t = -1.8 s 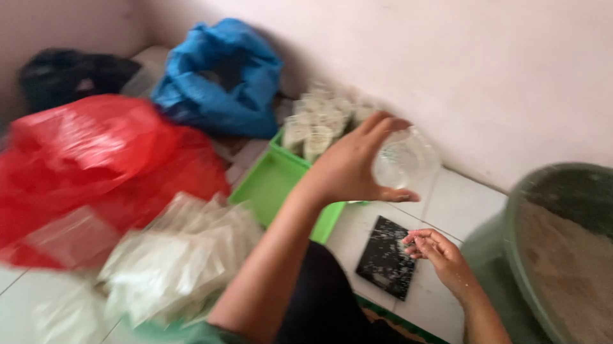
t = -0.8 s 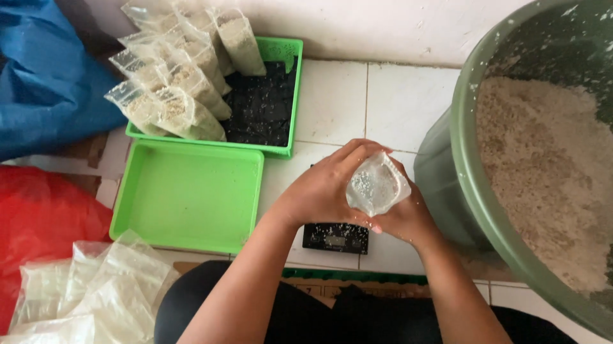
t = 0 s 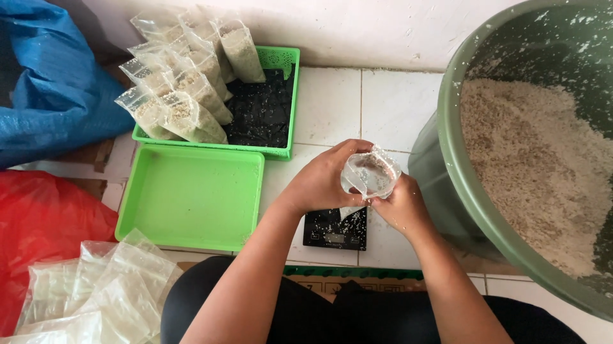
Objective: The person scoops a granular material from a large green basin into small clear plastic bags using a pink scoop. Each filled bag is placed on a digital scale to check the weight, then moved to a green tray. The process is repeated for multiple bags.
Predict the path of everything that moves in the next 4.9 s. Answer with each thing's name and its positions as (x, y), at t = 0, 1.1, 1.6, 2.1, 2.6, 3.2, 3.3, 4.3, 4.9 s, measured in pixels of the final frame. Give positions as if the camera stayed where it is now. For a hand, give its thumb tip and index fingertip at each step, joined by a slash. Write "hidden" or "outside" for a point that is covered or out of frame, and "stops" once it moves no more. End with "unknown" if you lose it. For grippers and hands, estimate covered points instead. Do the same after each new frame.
small clear plastic bag: (368, 178) (376, 184) (390, 184) (573, 189) (587, 134) (578, 109) (571, 112) (562, 124) (562, 109)
pink plastic scoop: (506, 209) (506, 209) (506, 209) (529, 190) (587, 131) (533, 177) (544, 171) outside outside
left hand: (366, 202)/(371, 152) (399, 207)/(376, 151) (407, 209)/(392, 154) (598, 251)/(582, 115) (585, 172)/(579, 114) (575, 147)/(579, 79) (566, 149)/(564, 86) (562, 157)/(536, 105) (561, 147)/(540, 84)
right hand: (365, 195)/(369, 177) (571, 160)/(557, 157) (502, 205)/(526, 211) (520, 206)/(533, 215) (586, 146)/(585, 150) (516, 177)/(512, 177) (531, 165)/(529, 172) outside outside

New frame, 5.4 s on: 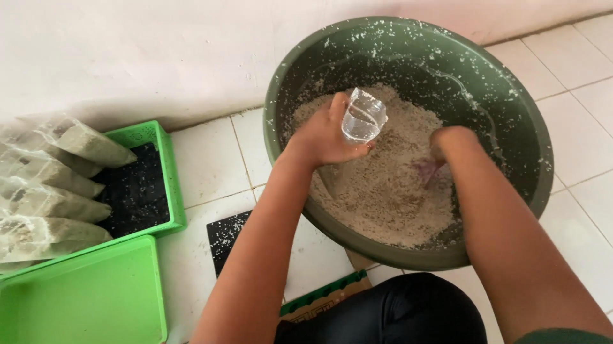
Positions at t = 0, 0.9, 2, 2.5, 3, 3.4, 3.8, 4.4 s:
small clear plastic bag: (362, 118) (344, 100) (357, 121) (348, 109) (359, 123) (353, 111) (346, 101) (358, 114)
pink plastic scoop: (428, 168) (375, 176) (381, 106) (390, 75) (377, 150) (357, 177) (356, 185) (398, 118)
left hand: (370, 151)/(348, 112) (358, 120)/(326, 88) (365, 147)/(336, 108) (363, 133)/(324, 103) (368, 151)/(348, 115) (362, 137)/(338, 104) (360, 124)/(329, 94) (365, 146)/(345, 106)
right hand: (442, 164)/(443, 158) (376, 175)/(384, 172) (402, 100)/(421, 111) (421, 83)/(429, 82) (399, 148)/(401, 149) (364, 170)/(369, 170) (359, 181)/(363, 185) (418, 118)/(413, 122)

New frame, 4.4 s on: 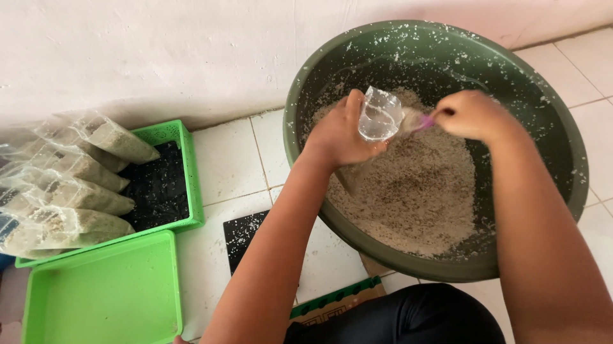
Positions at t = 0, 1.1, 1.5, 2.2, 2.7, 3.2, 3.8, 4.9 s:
small clear plastic bag: (378, 117) (367, 112) (367, 103) (358, 101) (378, 118) (379, 124) (374, 124) (371, 114)
pink plastic scoop: (420, 121) (408, 73) (402, 127) (367, 182) (408, 136) (427, 90) (395, 104) (382, 162)
left hand: (385, 150)/(366, 108) (380, 136)/(344, 95) (383, 125)/(347, 89) (374, 122)/(338, 92) (391, 145)/(366, 107) (385, 155)/(364, 109) (385, 146)/(350, 93) (385, 137)/(352, 107)
right hand: (441, 122)/(435, 127) (438, 68)/(446, 79) (432, 136)/(428, 136) (370, 178)/(373, 180) (418, 135)/(425, 141) (456, 85)/(464, 101) (427, 96)/(438, 117) (401, 167)/(402, 164)

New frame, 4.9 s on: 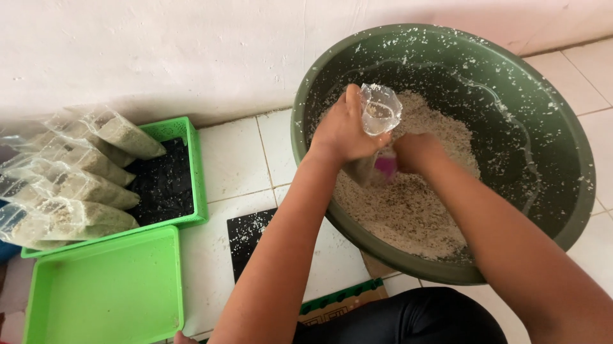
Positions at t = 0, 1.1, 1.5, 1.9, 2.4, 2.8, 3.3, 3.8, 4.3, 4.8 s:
small clear plastic bag: (378, 114) (381, 118) (378, 122) (377, 121) (382, 120) (384, 125) (383, 123) (382, 117) (351, 92) (221, 275)
pink plastic scoop: (387, 163) (440, 85) (413, 94) (419, 100) (437, 90) (437, 98) (405, 180) (398, 196) stops
left hand: (392, 138)/(360, 107) (391, 145)/(365, 101) (389, 145)/(363, 108) (387, 143)/(361, 108) (392, 147)/(363, 90) (390, 153)/(372, 109) (393, 148)/(368, 112) (395, 141)/(368, 99) (375, 104)/(320, 34) (245, 284)/(194, 230)
right hand: (406, 169)/(407, 166) (467, 86)/(475, 105) (442, 84)/(461, 110) (449, 92)/(461, 110) (470, 100)/(470, 92) (469, 105)/(470, 97) (422, 177)/(430, 174) (391, 161)/(402, 156) (398, 137)/(399, 122) (303, 295)/(292, 265)

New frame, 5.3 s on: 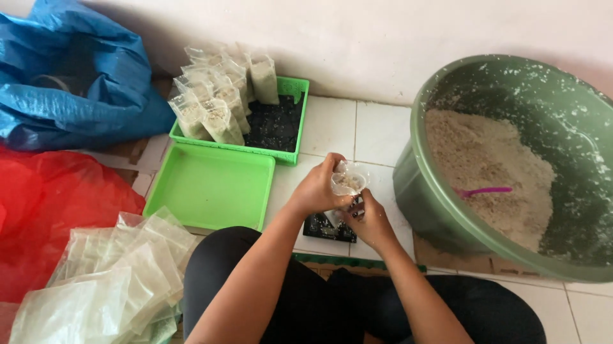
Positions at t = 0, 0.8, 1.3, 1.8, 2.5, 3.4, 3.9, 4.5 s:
small clear plastic bag: (347, 186) (344, 186) (352, 192) (362, 191) (359, 191) (348, 186) (348, 188) (346, 183)
left hand: (353, 201)/(342, 162) (348, 205)/(341, 165) (356, 203)/(353, 171) (346, 161)/(363, 157) (347, 174)/(345, 194) (329, 175)/(322, 192) (333, 181)/(329, 187) (338, 211)/(338, 174)
right hand: (337, 213)/(352, 194) (344, 208)/(354, 193) (371, 182)/(353, 195) (371, 186)/(352, 192) (367, 189)/(349, 195) (348, 182)/(344, 182) (356, 200)/(352, 191) (334, 200)/(341, 184)

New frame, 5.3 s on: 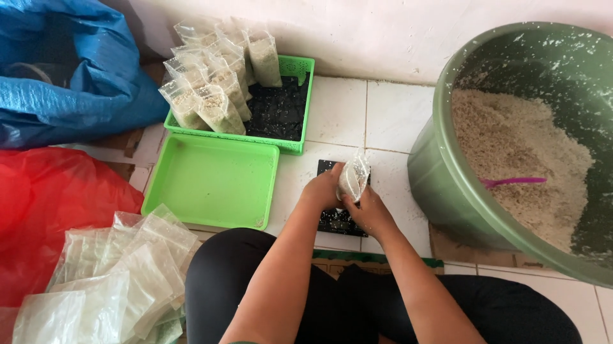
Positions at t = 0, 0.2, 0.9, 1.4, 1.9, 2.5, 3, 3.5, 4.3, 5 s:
left hand: (346, 205)/(344, 170) (344, 205)/(342, 167) (345, 199)/(345, 168) (343, 215)/(341, 160) (352, 196)/(349, 153) (345, 207)/(344, 151) (350, 206)/(347, 157) (353, 202)/(355, 163) (343, 212)/(339, 164) (354, 193)/(352, 157)
right hand: (341, 193)/(350, 184) (335, 195)/(356, 182) (339, 194)/(356, 177) (338, 204)/(367, 170) (347, 197)/(361, 177) (344, 205)/(371, 166) (347, 214)/(363, 180) (359, 200)/(357, 181) (352, 206)/(363, 182) (354, 203)/(364, 180)

